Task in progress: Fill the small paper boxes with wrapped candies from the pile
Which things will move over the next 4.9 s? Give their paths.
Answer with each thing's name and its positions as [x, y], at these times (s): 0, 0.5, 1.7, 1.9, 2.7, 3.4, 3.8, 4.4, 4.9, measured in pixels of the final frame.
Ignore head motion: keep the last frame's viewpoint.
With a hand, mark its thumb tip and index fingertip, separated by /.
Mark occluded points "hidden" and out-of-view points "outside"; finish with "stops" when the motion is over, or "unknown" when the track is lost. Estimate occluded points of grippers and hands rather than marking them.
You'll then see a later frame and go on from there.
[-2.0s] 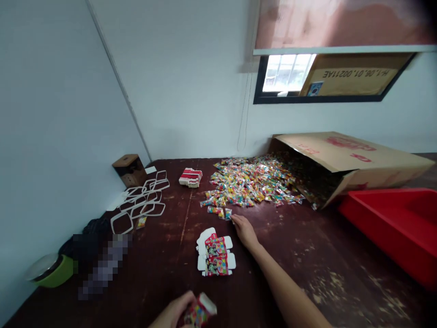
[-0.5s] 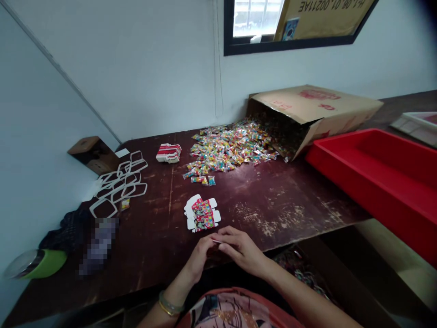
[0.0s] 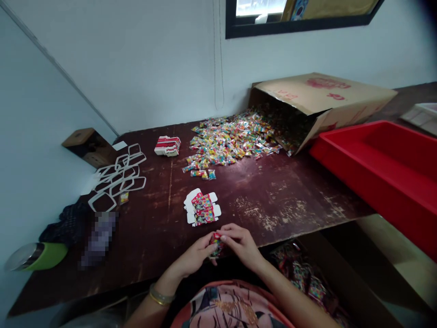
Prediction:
small colorful paper box: [204, 215] [204, 215] [215, 247] [214, 246] [229, 260] [225, 271] [224, 267] [209, 234] [220, 239]
blue wrapped candy: [212, 174] [212, 174] [212, 174] [212, 174] [212, 174] [212, 174] [212, 174] [225, 188] [222, 222]
left hand: [221, 246]/[227, 236] [209, 236]/[213, 233] unknown
right hand: [222, 239]/[216, 235] [261, 239]/[254, 236] [216, 249]/[218, 239] [219, 259]/[216, 249] [237, 243]/[237, 247] [223, 259]/[219, 263] [230, 253]/[220, 248] [228, 191]/[224, 189] [227, 221]/[226, 219]

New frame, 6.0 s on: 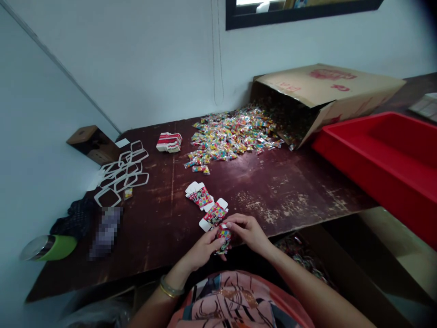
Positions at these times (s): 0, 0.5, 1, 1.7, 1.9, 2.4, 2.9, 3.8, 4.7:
small colorful paper box: [223, 239] [271, 251] hidden hidden hidden hidden hidden hidden hidden
small colorful paper box: [215, 214] [216, 212] [219, 222] [220, 249] [222, 247] [230, 255] [225, 263] [200, 261] [216, 243]
orange wrapped candy: [206, 169] [206, 169] [206, 169] [206, 169] [206, 169] [206, 169] [206, 169] [203, 167] [217, 229]
left hand: [225, 239]/[231, 229] [220, 227]/[217, 217] [217, 226]/[218, 219] [236, 257]/[230, 249] [229, 240]/[225, 237] [225, 251]/[227, 241] [222, 246]/[223, 230] [196, 268]/[202, 261] [225, 251]/[223, 237]
right hand: [228, 225]/[222, 226] [262, 239]/[258, 241] [222, 223]/[217, 227] [223, 251]/[223, 249] [227, 236]/[227, 230] [236, 240]/[233, 241] [224, 244]/[222, 253] [206, 178]/[202, 172] [218, 225]/[218, 227]

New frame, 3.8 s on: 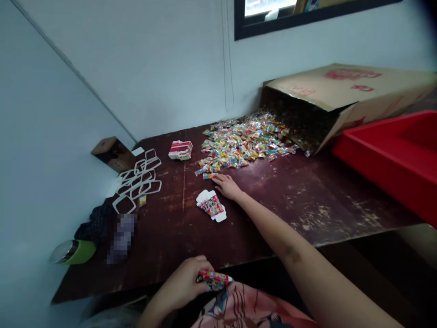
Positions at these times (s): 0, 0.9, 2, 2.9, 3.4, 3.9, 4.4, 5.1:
small colorful paper box: [214, 280] [230, 258] [233, 265] hidden hidden hidden hidden hidden
small colorful paper box: [213, 207] [213, 207] [213, 207] [212, 213] [212, 244] [229, 267] [243, 279] [241, 281]
orange wrapped candy: [214, 176] [231, 247] hidden hidden hidden hidden hidden hidden
left hand: [209, 285]/[215, 277] [239, 269]/[237, 251] [236, 256]/[242, 246] [215, 243]/[220, 241] [219, 250]/[220, 239] [242, 264]/[238, 255] [243, 274]/[243, 266] [239, 280]/[241, 250]
right hand: [217, 187]/[213, 181] [231, 240]/[231, 241] [241, 253]/[233, 243] [219, 219]/[216, 212] [218, 253]/[209, 243] [229, 260]/[232, 261] [248, 263]/[246, 261] [240, 269]/[233, 268]

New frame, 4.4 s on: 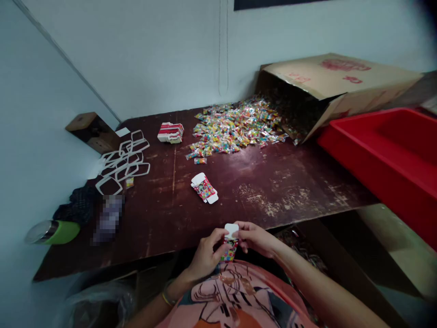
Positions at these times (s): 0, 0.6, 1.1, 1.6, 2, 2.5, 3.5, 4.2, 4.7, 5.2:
small colorful paper box: [229, 248] [228, 249] [205, 249] [219, 230] [228, 215] [218, 225] [219, 222] [237, 230] [231, 227] hidden
yellow-green wrapped candy: hidden hidden hidden [248, 162] [234, 193] [222, 213] hidden hidden hidden hidden
left hand: [229, 244]/[229, 239] [225, 250]/[228, 225] [202, 256]/[211, 245] unknown
right hand: [234, 235]/[232, 234] [227, 241]/[220, 241] [239, 159]/[237, 154] [247, 163]/[245, 161] [241, 190]/[241, 189] [227, 214]/[224, 213] [222, 211]/[215, 209] [240, 221]/[235, 220] [241, 230]/[232, 223] [220, 211]/[213, 196]

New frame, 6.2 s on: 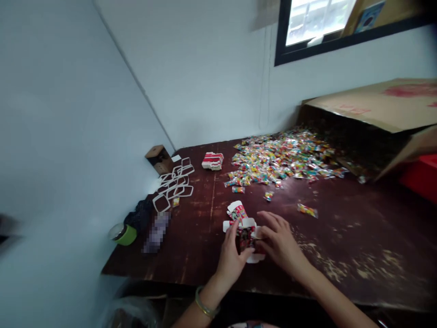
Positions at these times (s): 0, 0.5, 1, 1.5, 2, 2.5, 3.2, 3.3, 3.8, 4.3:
small colorful paper box: [246, 239] [265, 285] [271, 297] [271, 307] [268, 308] [234, 252] [258, 266] [257, 271] [256, 269] [258, 267]
left hand: [255, 253]/[246, 228] [285, 312]/[281, 300] [270, 289]/[265, 278] [264, 288]/[265, 264] [268, 302]/[262, 261] [244, 261]/[241, 250] [262, 264]/[263, 260] [253, 254]/[264, 269] [254, 257]/[264, 259] [258, 262]/[266, 261]
right hand: [259, 244]/[259, 244] [268, 278]/[271, 285] [278, 279]/[276, 279] [268, 281]/[271, 300] [266, 300]/[254, 286] [301, 216]/[299, 214] [270, 258]/[260, 254] [271, 259]/[262, 255] [268, 263]/[259, 256] [263, 258]/[255, 255]

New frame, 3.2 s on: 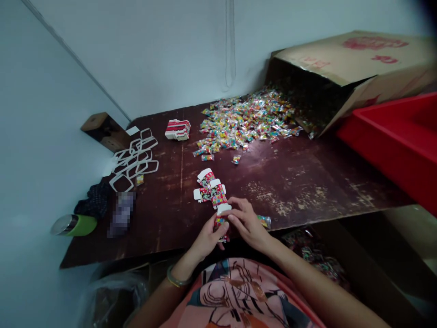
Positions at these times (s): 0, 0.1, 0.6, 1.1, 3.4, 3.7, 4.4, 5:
small colorful paper box: [218, 194] [218, 194] [218, 194] [218, 194] hidden [233, 234] [221, 230] [224, 247]
left hand: [227, 222]/[229, 218] [219, 216]/[230, 224] [219, 218]/[229, 217] [223, 221]/[231, 218] unknown

